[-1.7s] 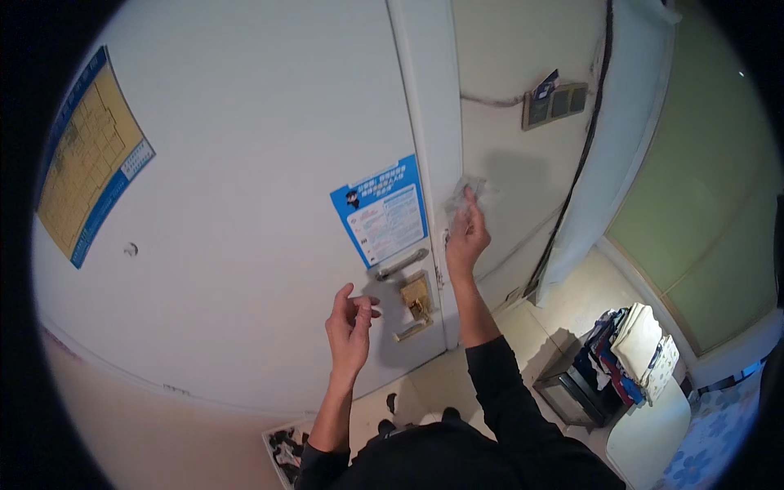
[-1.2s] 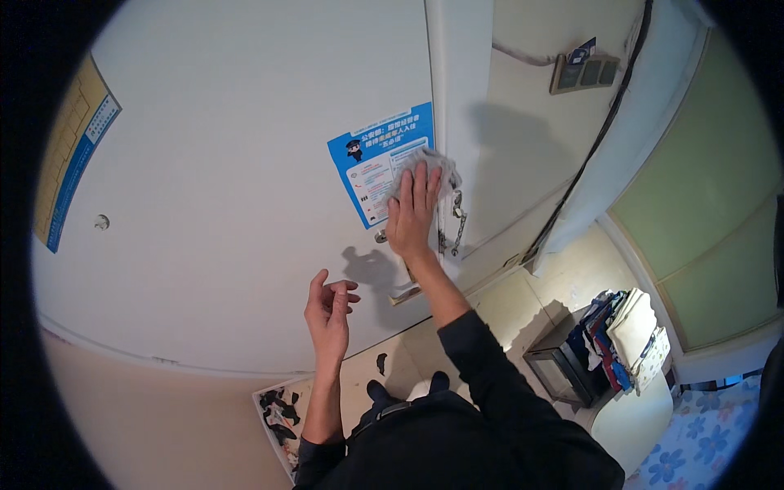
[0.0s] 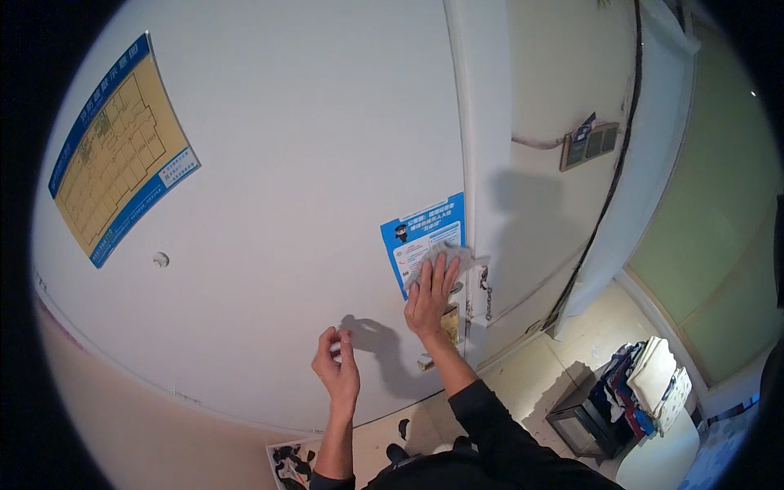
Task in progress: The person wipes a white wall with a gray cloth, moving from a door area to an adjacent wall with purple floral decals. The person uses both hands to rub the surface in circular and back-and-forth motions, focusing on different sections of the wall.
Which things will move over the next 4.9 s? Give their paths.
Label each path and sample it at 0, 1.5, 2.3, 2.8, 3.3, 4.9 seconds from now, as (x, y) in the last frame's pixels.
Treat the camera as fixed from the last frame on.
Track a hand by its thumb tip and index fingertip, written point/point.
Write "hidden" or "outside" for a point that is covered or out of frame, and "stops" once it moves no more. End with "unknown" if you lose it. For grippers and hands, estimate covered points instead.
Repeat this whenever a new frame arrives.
gray cloth: (440, 265) (384, 252) (395, 291) (385, 271) (417, 274) (358, 215)
left hand: (345, 340)/(336, 330) (296, 308)/(292, 297) (287, 316)/(282, 303) (291, 316)/(287, 299) (292, 315)/(288, 297) (306, 310)/(307, 303)
right hand: (415, 286)/(427, 260) (373, 280)/(353, 262) (391, 318)/(371, 306) (371, 298)/(355, 284) (404, 301)/(390, 287) (335, 247)/(334, 209)

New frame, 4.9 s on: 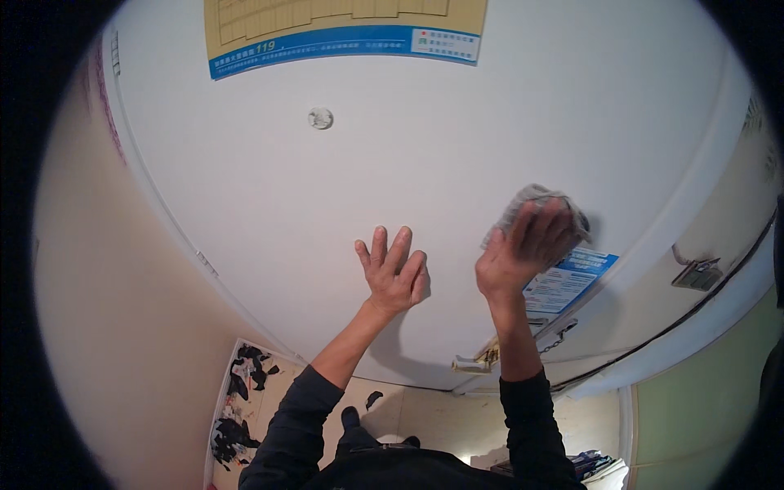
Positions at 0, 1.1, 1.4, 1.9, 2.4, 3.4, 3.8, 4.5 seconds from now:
gray cloth: (539, 218) (340, 294) (361, 311) (378, 308) (418, 249) (440, 300) (498, 238) (471, 302)
left hand: (414, 263)/(419, 258) (370, 338)/(376, 330) (392, 349)/(397, 344) (414, 346)/(419, 344) (449, 312)/(441, 300) (396, 327)/(404, 332) (407, 331)/(412, 335) (421, 338)/(425, 343)
right hand: (490, 228)/(527, 200) (343, 317)/(324, 301) (366, 332)/(347, 318) (384, 330)/(367, 317) (411, 271)/(388, 251) (440, 323)/(423, 310) (482, 269)/(462, 250) (465, 322)/(444, 307)

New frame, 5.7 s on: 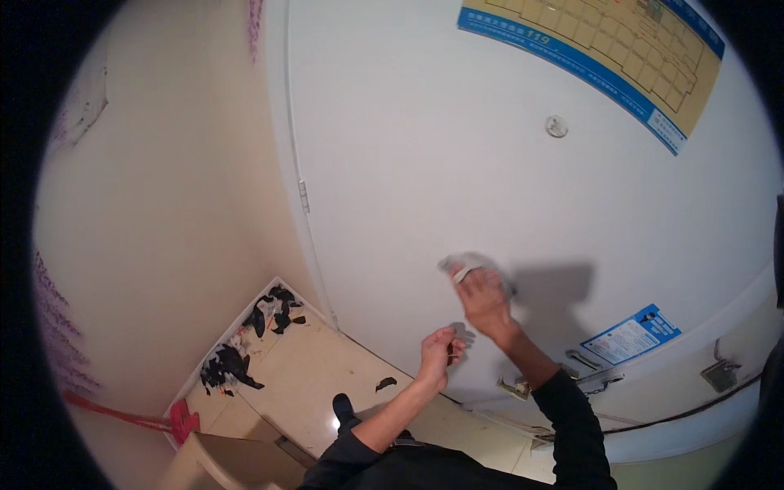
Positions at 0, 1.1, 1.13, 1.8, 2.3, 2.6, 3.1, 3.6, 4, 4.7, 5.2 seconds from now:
gray cloth: (477, 272) (423, 191) (417, 194) (402, 169) (360, 237) (338, 125) (328, 151) (342, 223) (366, 276) (363, 352) (220, 293)
left hand: (448, 329)/(455, 333) (438, 271)/(454, 285) (433, 271)/(450, 286) (417, 256)/(437, 266) (378, 281)/(393, 292) (352, 265)/(362, 267) (338, 276)/(346, 277) (314, 286)/(321, 286) (303, 306)/(310, 306) (248, 325)/(251, 323) (197, 314)/(203, 316)
right hand: (462, 293)/(453, 269) (410, 221)/(399, 191) (405, 225)/(394, 196) (390, 205)/(381, 179) (356, 253)/(346, 237) (330, 154)/(318, 132) (319, 179)/(312, 158) (337, 245)/(331, 228) (367, 295)/(363, 289) (360, 338)/(357, 341) (219, 280)/(215, 287)

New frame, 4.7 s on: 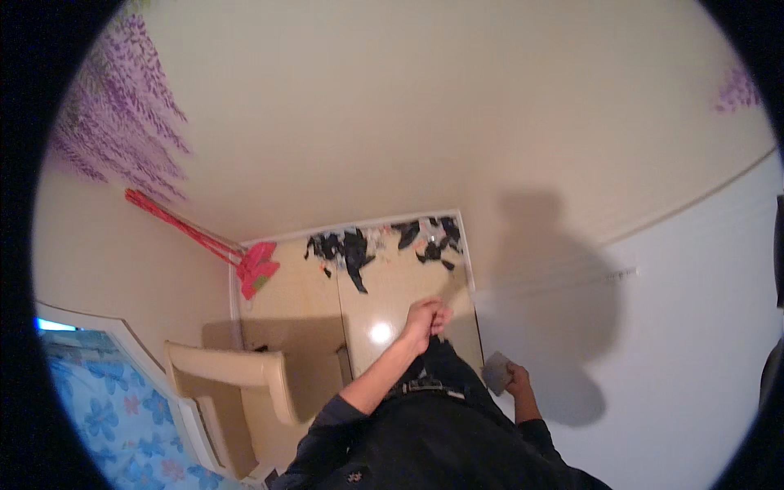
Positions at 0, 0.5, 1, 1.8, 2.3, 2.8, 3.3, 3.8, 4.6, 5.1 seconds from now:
gray cloth: (496, 372) (429, 240) (371, 228) (474, 240) (511, 220) (673, 224) (703, 166) (729, 156) (739, 105) (694, 80)
left hand: (438, 303)/(442, 300) (384, 244)/(388, 245) (360, 206)/(368, 198) (490, 227)/(489, 226) (503, 232)/(513, 233) (533, 170)/(546, 167) (555, 157)/(563, 157) (594, 147)/(606, 144) (644, 134)/(649, 128) (679, 93)/(694, 85)
right hand: (505, 361)/(499, 357) (440, 229)/(425, 227) (387, 214)/(377, 211) (494, 253)/(491, 254) (526, 233)/(514, 220) (665, 229)/(682, 233) (677, 153)/(702, 136) (707, 130)/(734, 124) (707, 83)/(731, 70) (676, 84)/(703, 77)

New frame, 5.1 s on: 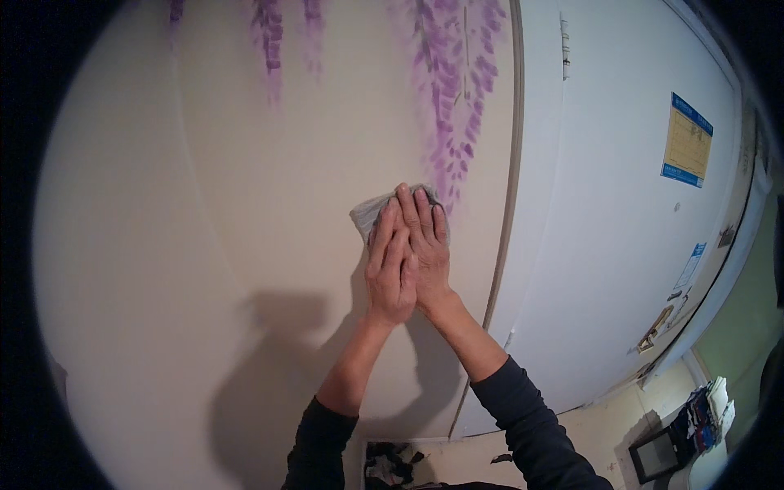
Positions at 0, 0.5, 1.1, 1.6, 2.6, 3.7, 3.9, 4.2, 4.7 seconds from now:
gray cloth: (399, 218) (405, 197) (320, 210) (286, 208) (253, 239) (332, 303) (339, 227) (365, 312) (407, 276)
left hand: (413, 256)/(409, 227) (427, 220)/(422, 184) (359, 226)/(349, 202) (323, 222)/(314, 199) (274, 246)/(262, 227) (359, 308)/(351, 296) (369, 247)/(361, 223) (392, 319)/(385, 303) (428, 293)/(426, 272)
right hand: (389, 238)/(397, 200) (408, 273)/(405, 252) (355, 297)/(343, 278) (317, 309)/(306, 293) (313, 350)/(301, 336) (325, 375)/(317, 363) (336, 355)/(328, 339) (343, 371)/(337, 360) (376, 373)/(371, 366)

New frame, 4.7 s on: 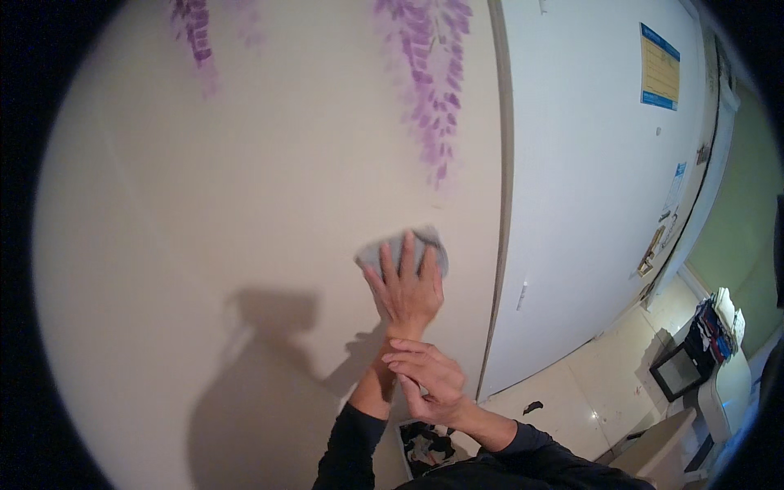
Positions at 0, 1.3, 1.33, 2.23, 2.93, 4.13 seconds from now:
gray cloth: (403, 255) (457, 219) (460, 232) (447, 260) (409, 297) (372, 286)
left hand: (430, 267)/(423, 245) (486, 229)/(485, 208) (484, 243)/(484, 223) (470, 272)/(468, 259) (433, 302)/(427, 290) (364, 288)/(365, 296)
right hand: (404, 370)/(398, 365) (470, 361)/(464, 353) (469, 362)/(464, 354) (478, 387)/(469, 383) (467, 354)/(460, 355) (379, 286)/(378, 299)

